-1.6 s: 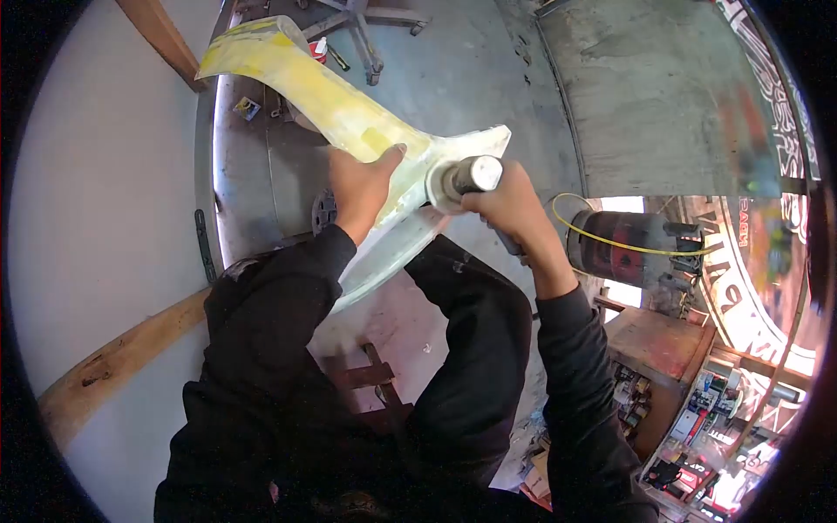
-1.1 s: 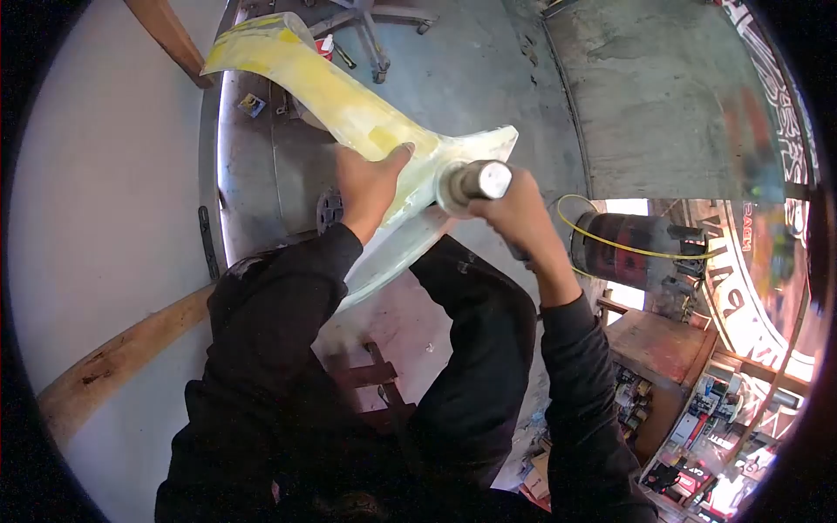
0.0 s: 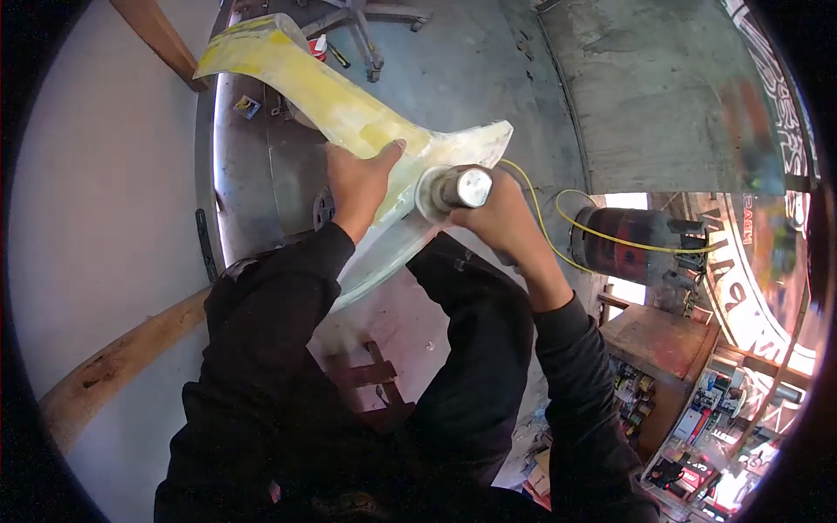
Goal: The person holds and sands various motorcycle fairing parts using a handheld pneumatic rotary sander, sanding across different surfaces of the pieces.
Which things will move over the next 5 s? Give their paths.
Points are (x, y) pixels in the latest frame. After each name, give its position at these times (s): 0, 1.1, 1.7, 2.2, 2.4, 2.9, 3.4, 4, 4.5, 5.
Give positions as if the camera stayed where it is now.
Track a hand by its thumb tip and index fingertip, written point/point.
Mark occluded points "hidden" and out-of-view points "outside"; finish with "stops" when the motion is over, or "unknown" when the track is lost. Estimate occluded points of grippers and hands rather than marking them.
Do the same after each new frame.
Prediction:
pneumatic rotary sander: (456, 190) (451, 189) (503, 141) (435, 201) (461, 178) (515, 133) (516, 133) (467, 179) (426, 212) (432, 210)
right hand: (451, 214)/(455, 180) (446, 212)/(449, 179) (499, 162)/(502, 155) (432, 222)/(435, 187) (454, 202)/(459, 173) (512, 147)/(513, 144) (514, 146)/(516, 144) (461, 203)/(468, 177) (418, 230)/(426, 197) (427, 234)/(430, 198)

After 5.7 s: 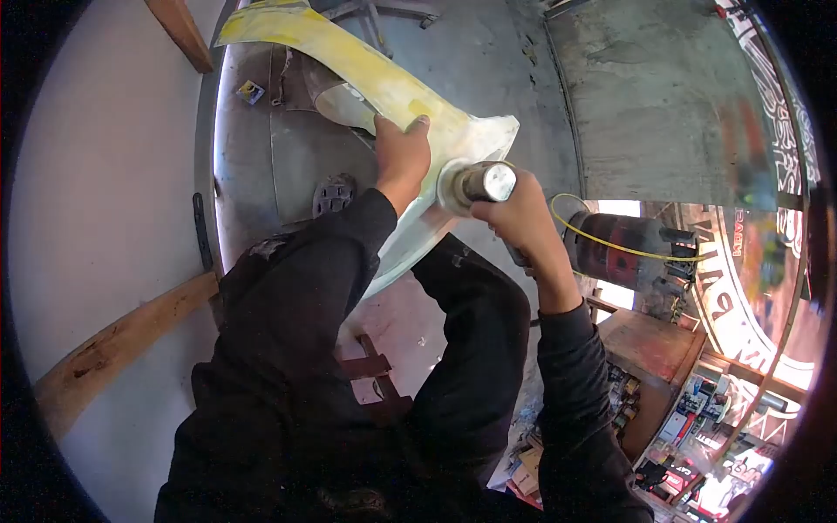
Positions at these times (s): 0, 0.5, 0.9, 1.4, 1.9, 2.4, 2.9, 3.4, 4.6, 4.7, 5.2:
pneumatic rotary sander: (480, 183) (472, 184) (476, 181) (467, 190) (459, 196) (480, 177) (451, 204) (488, 161) (473, 188) (463, 201) (481, 177)
left hand: (424, 116)/(402, 111) (421, 110)/(418, 109) (418, 111)/(417, 107) (417, 110)/(418, 107) (416, 110)/(419, 106) (417, 114)/(414, 110) (415, 113)/(416, 112) (414, 116)/(414, 111) (414, 117)/(413, 109) (416, 117)/(416, 109) (407, 115)/(409, 110)
right hand: (471, 207)/(479, 180) (465, 208)/(473, 181) (467, 202)/(475, 179) (460, 213)/(466, 184) (453, 219)/(460, 186) (477, 197)/(483, 175) (445, 227)/(452, 188) (484, 182)/(491, 169) (467, 211)/(475, 182) (459, 222)/(466, 188) (474, 198)/(482, 176)

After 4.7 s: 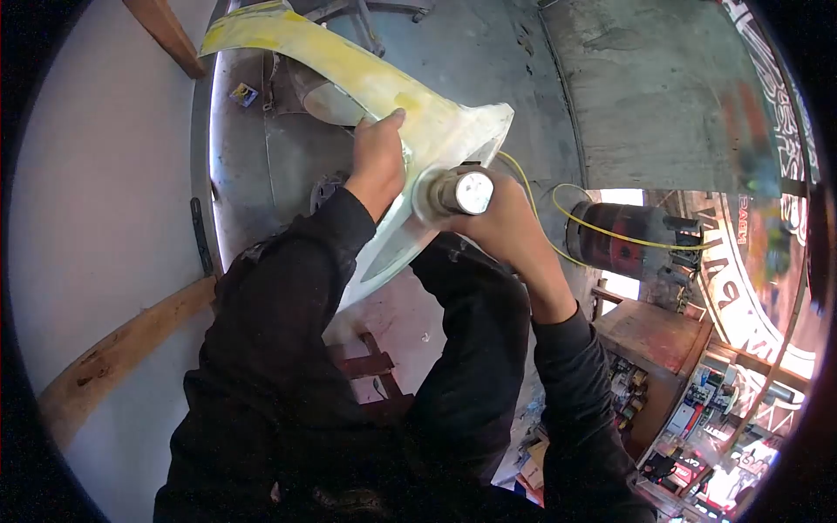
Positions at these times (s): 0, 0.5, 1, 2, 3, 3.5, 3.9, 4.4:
yellow and white motorcycle fairing: (411, 105) (408, 106) (408, 106) (408, 107) (385, 153) (394, 154) stops
pneumatic rotary sander: (455, 194) (473, 168) (469, 189) (464, 195) (484, 210) (487, 225) stops
left hand: (404, 110)/(405, 103) (395, 108)/(398, 103) (394, 106)/(395, 103) (393, 106)/(397, 103) (358, 131)/(366, 151) (367, 135)/(374, 157) stops
right hand: (451, 215)/(458, 180) (466, 190)/(474, 167) (460, 203)/(465, 168) (452, 215)/(461, 176) (477, 229)/(482, 193) (483, 239)/(492, 203) (475, 238)/(485, 207) (477, 241)/(486, 205)

